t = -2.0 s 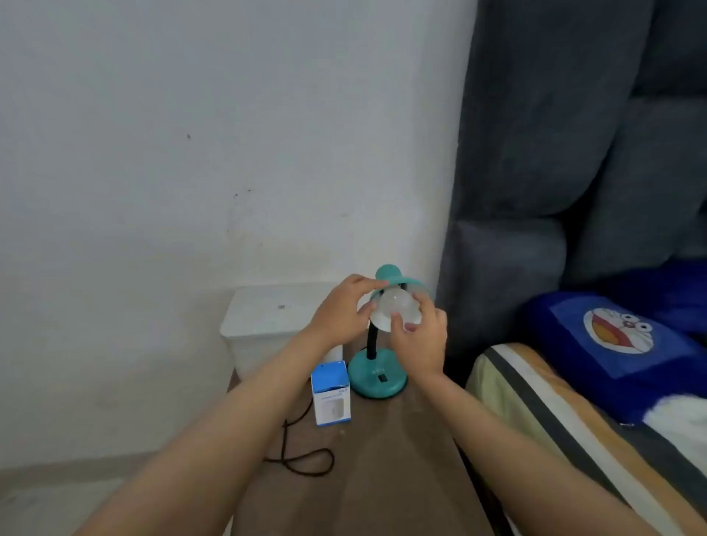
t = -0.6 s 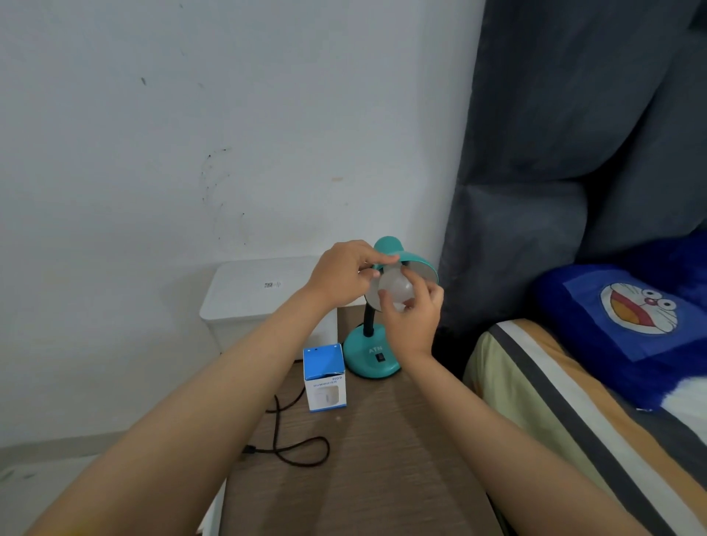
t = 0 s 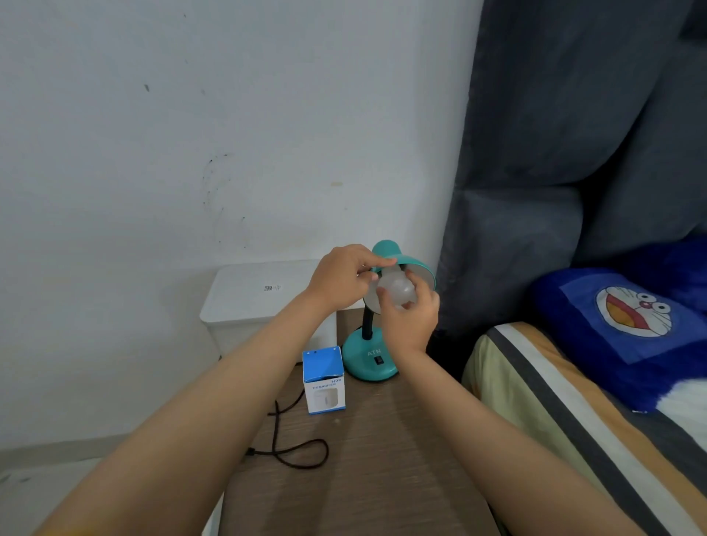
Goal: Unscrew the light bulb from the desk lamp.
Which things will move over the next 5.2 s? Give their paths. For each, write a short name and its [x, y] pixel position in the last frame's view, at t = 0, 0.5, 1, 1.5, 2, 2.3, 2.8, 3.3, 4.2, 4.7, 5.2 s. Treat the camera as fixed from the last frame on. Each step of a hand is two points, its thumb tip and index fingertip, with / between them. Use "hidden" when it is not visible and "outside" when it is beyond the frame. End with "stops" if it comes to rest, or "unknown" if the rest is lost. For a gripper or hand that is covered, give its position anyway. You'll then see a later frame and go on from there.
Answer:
right hand: [382, 286]/[406, 270] [378, 292]/[412, 272] [380, 294]/[401, 271] [381, 296]/[415, 272] [380, 294]/[403, 270] [383, 298]/[411, 278] [388, 285]/[413, 277] [386, 299]/[407, 276] [382, 295]/[405, 273] [383, 301]/[403, 271] [388, 283]/[408, 275]

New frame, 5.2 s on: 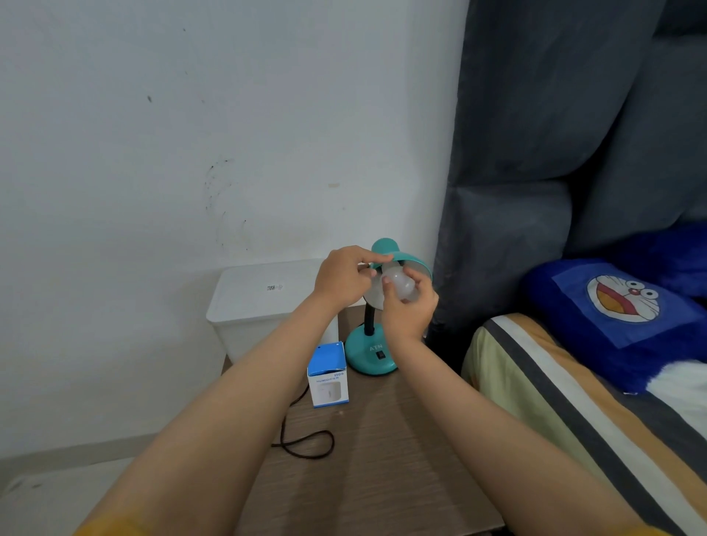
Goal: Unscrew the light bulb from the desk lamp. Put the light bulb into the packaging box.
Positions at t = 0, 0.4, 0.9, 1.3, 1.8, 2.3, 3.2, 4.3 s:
small white light bulb: [397, 281] [398, 283] [403, 315] [375, 384] [357, 379] [351, 377] [336, 386] [336, 386]
blue and white bulb box: [327, 374] [327, 374] [327, 374] [327, 374] [321, 368] [313, 369] [304, 371] [304, 371]
left hand: [369, 271]/[389, 256] [368, 271]/[389, 257] [363, 294]/[369, 268] [340, 384]/[335, 343] [324, 378]/[326, 346] [317, 379]/[318, 346] [308, 372]/[298, 354] [309, 373]/[295, 355]
right hand: [385, 277]/[405, 270] [383, 294]/[411, 272] [387, 331]/[419, 306] [367, 399]/[393, 376] [353, 392]/[372, 374] [346, 389]/[367, 371] [322, 368]/[318, 350] [320, 370]/[320, 353]

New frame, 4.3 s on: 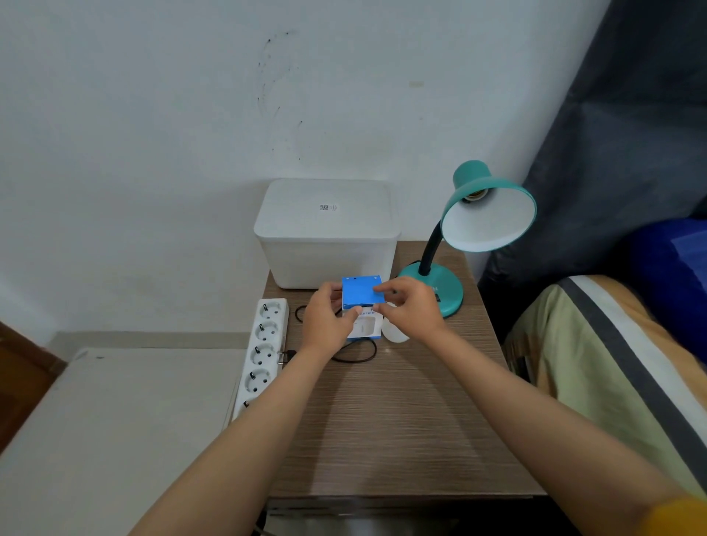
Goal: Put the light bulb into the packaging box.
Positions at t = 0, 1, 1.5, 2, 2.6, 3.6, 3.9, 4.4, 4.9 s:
larger white light bulb: hidden hidden [365, 293] [365, 293] [363, 292] [380, 273] [396, 279] [401, 307] [408, 326]
left hand: [362, 307]/[347, 286] [362, 311]/[361, 278] [362, 310]/[363, 278] [345, 295]/[340, 280] [351, 304]/[347, 257] [353, 304]/[347, 259] [352, 306]/[346, 269] [353, 306]/[347, 267] [354, 308]/[349, 264]
right hand: [373, 306]/[374, 287] [365, 288]/[368, 278] [372, 291]/[372, 272] [394, 291]/[376, 278] [358, 299]/[369, 279] [375, 281]/[384, 247] [389, 282]/[406, 261] [411, 288]/[399, 284] [395, 291]/[393, 286]

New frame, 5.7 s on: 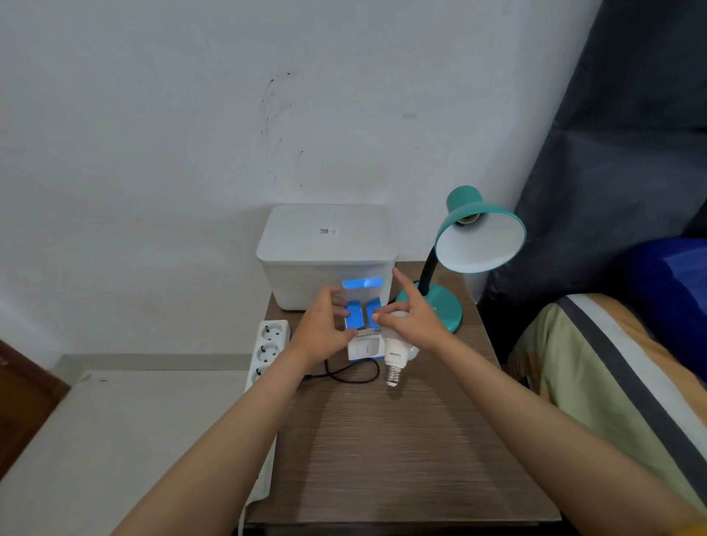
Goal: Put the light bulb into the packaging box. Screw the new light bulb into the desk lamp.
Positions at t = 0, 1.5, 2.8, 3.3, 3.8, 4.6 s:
larger white light bulb: [397, 350] [402, 352] [401, 357] [422, 325] [520, 263] [478, 245]
blue and white bulb box: [365, 326] [366, 328] [367, 327] [371, 328] [377, 334] [377, 334]
left hand: [358, 329]/[342, 287] [351, 322]/[355, 311] [359, 327]/[365, 320] [365, 318]/[370, 306] [446, 239]/[469, 209] [450, 224]/[478, 207]
right hand: [372, 317]/[394, 270] [380, 322]/[378, 316] [376, 328]/[380, 323] [415, 325]/[410, 298] [495, 261]/[523, 237] [452, 255]/[482, 225]

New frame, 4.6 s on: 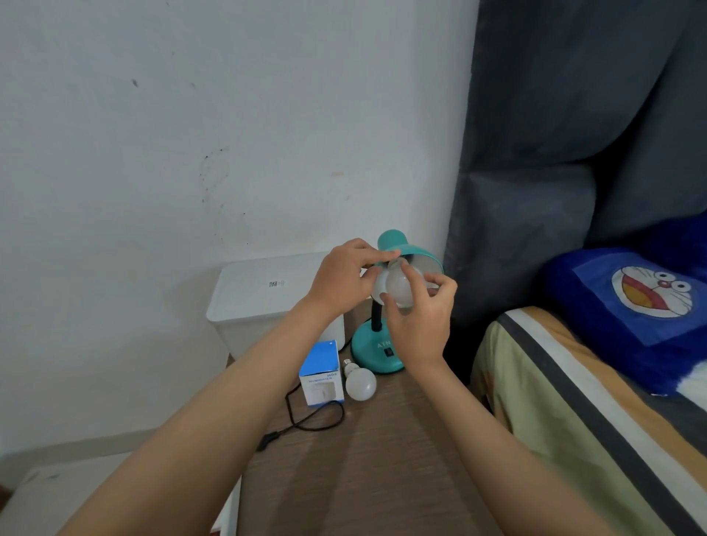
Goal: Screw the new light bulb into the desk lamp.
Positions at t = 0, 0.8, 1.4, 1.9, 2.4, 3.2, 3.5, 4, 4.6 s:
right hand: [383, 294]/[404, 264] [387, 280]/[422, 275] [394, 284]/[420, 269] [388, 285]/[416, 270] [390, 289]/[410, 264] [392, 296]/[415, 268] [391, 293]/[407, 267] [389, 285]/[420, 274] [390, 281]/[423, 273]

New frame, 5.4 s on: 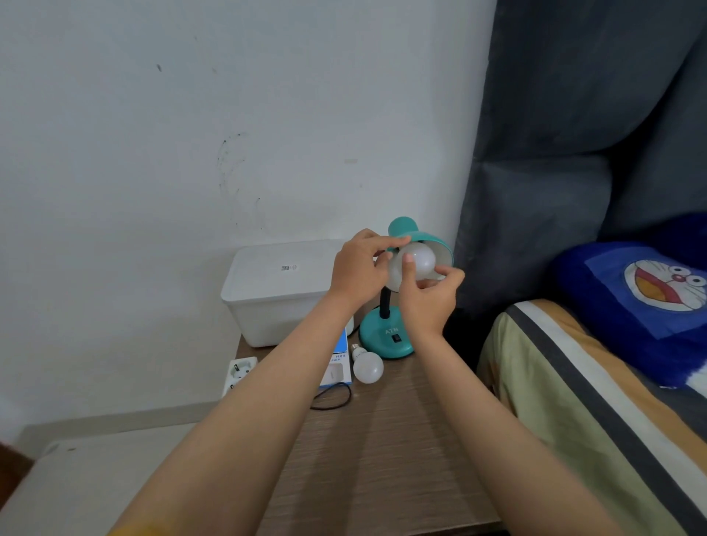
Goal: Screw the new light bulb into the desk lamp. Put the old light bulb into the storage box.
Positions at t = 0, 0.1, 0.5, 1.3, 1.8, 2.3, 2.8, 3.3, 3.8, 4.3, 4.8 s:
white storage box lid: [287, 269] [287, 269] [287, 269] [287, 269] [287, 269] [287, 269] [287, 269] [285, 268] [276, 252] [322, 427] [374, 474]
left hand: [386, 254]/[407, 238] [385, 254]/[407, 238] [385, 254]/[406, 237] [387, 254]/[408, 238] [386, 253]/[408, 237] [394, 267]/[404, 238] [326, 311]/[322, 287] [267, 282]/[239, 274] [255, 272]/[225, 262] [291, 474]/[249, 450] [342, 510]/[309, 486]
right hand: [409, 256]/[434, 267] [398, 263]/[431, 264] [402, 262]/[432, 263] [397, 270]/[429, 266] [396, 279]/[416, 252] [400, 283]/[418, 251] [362, 292]/[362, 279] [321, 274]/[341, 257] [313, 263]/[335, 240] [380, 451]/[405, 413] [422, 498]/[443, 466]

